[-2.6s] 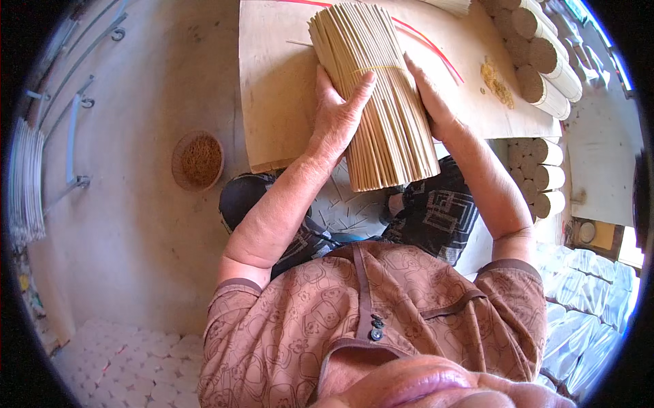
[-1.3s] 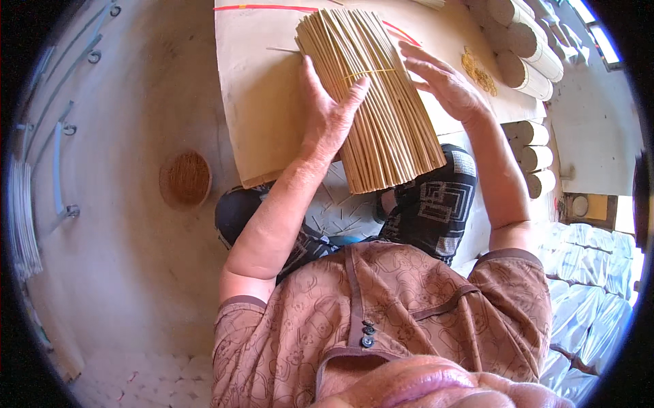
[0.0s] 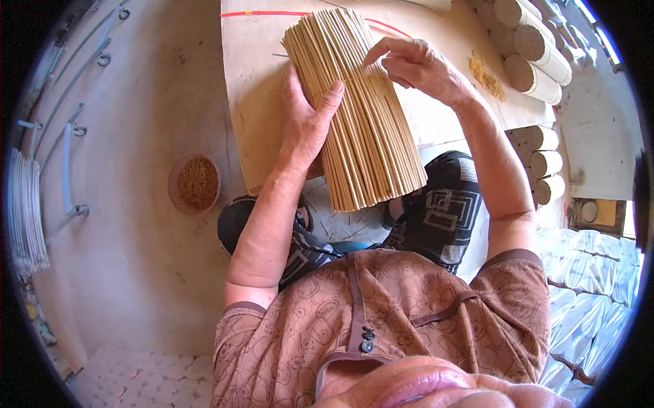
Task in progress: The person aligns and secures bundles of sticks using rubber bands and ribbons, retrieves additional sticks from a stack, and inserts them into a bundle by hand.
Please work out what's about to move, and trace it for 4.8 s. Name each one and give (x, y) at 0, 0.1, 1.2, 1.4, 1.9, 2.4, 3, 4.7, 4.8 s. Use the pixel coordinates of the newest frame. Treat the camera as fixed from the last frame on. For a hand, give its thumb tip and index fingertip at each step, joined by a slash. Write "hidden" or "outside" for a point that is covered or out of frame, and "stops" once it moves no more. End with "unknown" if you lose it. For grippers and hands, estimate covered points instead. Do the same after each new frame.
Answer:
large rubber-banded bundle of sticks: (358, 107) (357, 108) (355, 111) (356, 109) (338, 113) (320, 115) stops
left hand: (338, 86)/(296, 66) (339, 88)/(298, 66) (340, 93)/(292, 72) (339, 93)/(294, 68) (295, 81)/(279, 75) (271, 83)/(268, 77) (294, 83)/(272, 72) (260, 93)/(257, 92) (243, 107)/(232, 101)
right hand: (387, 66)/(369, 66) (386, 67)/(369, 66) (371, 110)/(382, 101) (384, 99)/(393, 100) (382, 77)/(370, 65) (340, 99)/(363, 36) (342, 103)/(326, 44) (439, 102)/(425, 103) (419, 80)/(400, 72)

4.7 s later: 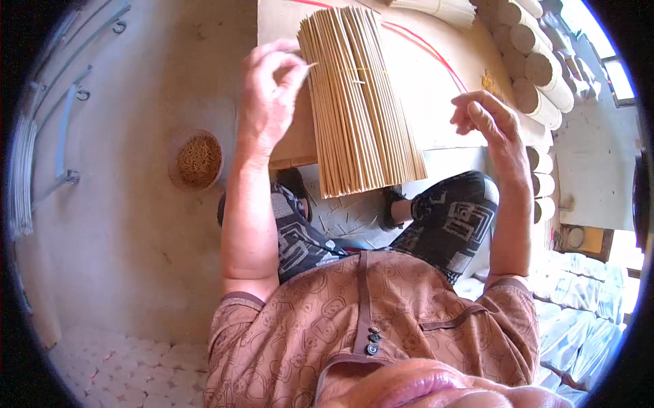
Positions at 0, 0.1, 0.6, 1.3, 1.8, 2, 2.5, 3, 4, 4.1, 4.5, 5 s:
large rubber-banded bundle of sticks: (358, 102) (358, 102) (332, 105) (332, 108) (333, 102) (353, 82) (406, 37) (423, 34) (415, 46) (416, 45) (413, 52) (412, 51)
left hand: (304, 67)/(299, 67) (277, 80)/(266, 73) (281, 66)/(298, 69) (262, 73)/(283, 75) (303, 70)/(298, 70) (327, 44)/(304, 36) (431, 107)/(342, 5) (411, 113)/(341, 16) (434, 120)/(339, 16) (427, 113)/(326, 5) (424, 114)/(339, 11) (419, 119)/(335, 16)
right hand: (470, 104)/(454, 105) (450, 85)/(430, 75) (378, 72)/(367, 80) (373, 62)/(363, 68) (362, 58)/(341, 75) (396, 27)/(366, 35) (458, 46)/(424, 28) outside (461, 29)/(417, 14) (455, 36)/(411, 21) (436, 57)/(417, 42) (466, 42)/(431, 26)

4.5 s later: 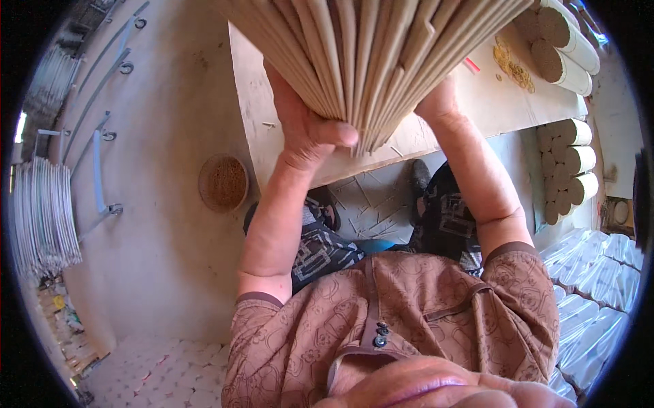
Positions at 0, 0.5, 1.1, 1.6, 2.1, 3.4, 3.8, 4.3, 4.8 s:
large rubber-banded bundle of sticks: (368, 56) (354, 62) (358, 80) (358, 80) (358, 36) (351, 37) (363, 42) (361, 54) (377, 51)
left hand: (373, 141)/(273, 40) (373, 146)/(271, 47) (279, 101)/(264, 81) (341, 197)/(328, 166) (406, 136)/(276, 63) (393, 141)/(275, 57) (374, 146)/(274, 64) (387, 128)/(282, 48) (387, 136)/(283, 51)
right hand: (412, 45)/(391, 32) (431, 21)/(393, 12) (438, 61)/(422, 58) (420, 184)/(413, 161) (416, 11)/(383, 6) (414, 27)/(382, 13) outside outside unknown

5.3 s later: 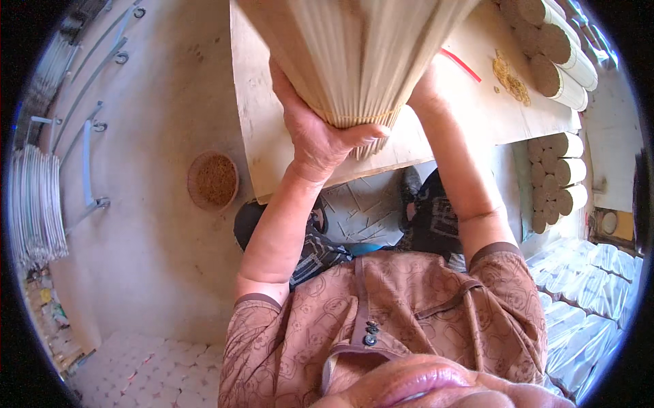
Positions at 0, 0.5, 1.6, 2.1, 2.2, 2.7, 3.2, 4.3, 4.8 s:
large rubber-banded bundle of sticks: (360, 63) (370, 103) (379, 47) (370, 38) (377, 51) stops
red ribbon: (450, 55) (450, 55) (450, 55) (450, 55) (450, 55) (328, 11) (310, 31) (300, 50) (297, 87)
left hand: (398, 143)/(279, 54) (318, 76)/(346, 80) (387, 142)/(288, 44) (382, 127)/(290, 45) (343, 93)/(264, 45) (258, 54)/(255, 49) (300, 52)/(282, 26) (282, 70)/(274, 74) (289, 104)/(282, 103)
right hand: (409, 22)/(381, 19) (396, 36)/(375, 57) outside (349, 14)/outside (361, 4)/outside (336, 14)/(341, 10) (336, 33)/(327, 28) (443, 71)/(444, 77) (424, 109)/(425, 107)

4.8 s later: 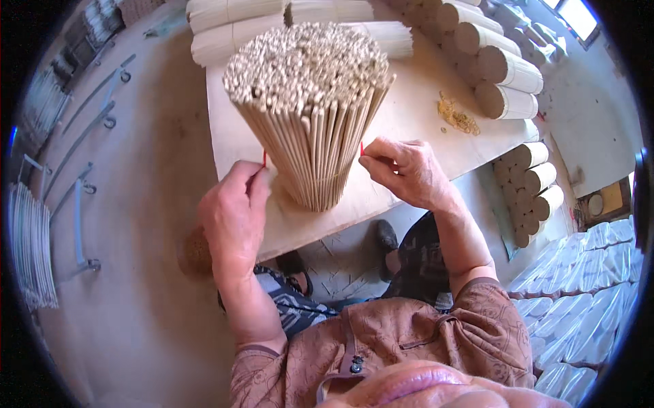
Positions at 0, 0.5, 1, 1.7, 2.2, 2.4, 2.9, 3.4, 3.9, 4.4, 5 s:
red ribbon: (265, 157) (274, 159) (276, 166) (288, 172) (290, 172) (289, 170) (289, 169) (284, 167) (272, 161) (257, 106) (249, 112)
left hand: (259, 172)/(254, 172) (310, 185)/(302, 184) (340, 214)/(330, 223) (305, 181)/(295, 171) (293, 173)/(286, 175) (292, 170)/(281, 178) (288, 171)/(280, 186) (307, 180)/(310, 199) (295, 191)/(291, 195) (233, 151)/(231, 160) (314, 195)/(240, 144)
right hand: (369, 162)/(371, 159) (336, 181)/(353, 178) (330, 196)/(340, 183) (329, 169)/(331, 163) (336, 166)/(343, 168) (338, 166)/(346, 165) (340, 167)/(352, 172) (321, 202)/(333, 201) (363, 167)/(349, 180) (383, 101)/(385, 109) (375, 91)/(354, 85)

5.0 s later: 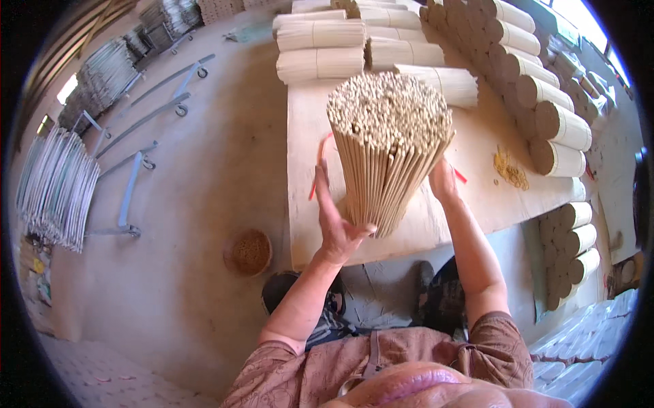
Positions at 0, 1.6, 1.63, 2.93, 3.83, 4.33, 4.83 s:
large rubber-banded bundle of sticks: (385, 151) (390, 165) (388, 164) (387, 212) (391, 210) stops
left hand: (373, 222)/(318, 167) (400, 229)/(336, 151) (399, 227)/(333, 150) (402, 209)/(359, 182) (413, 218)/(363, 187) (410, 218)/(363, 189) (405, 218)/(360, 191)
right hand: (436, 141)/(419, 132) (418, 148)/(412, 135) (419, 145)/(413, 133) (394, 183)/(414, 145) (401, 169)/(418, 137) (401, 167)/(412, 134) (386, 149)/(398, 119)

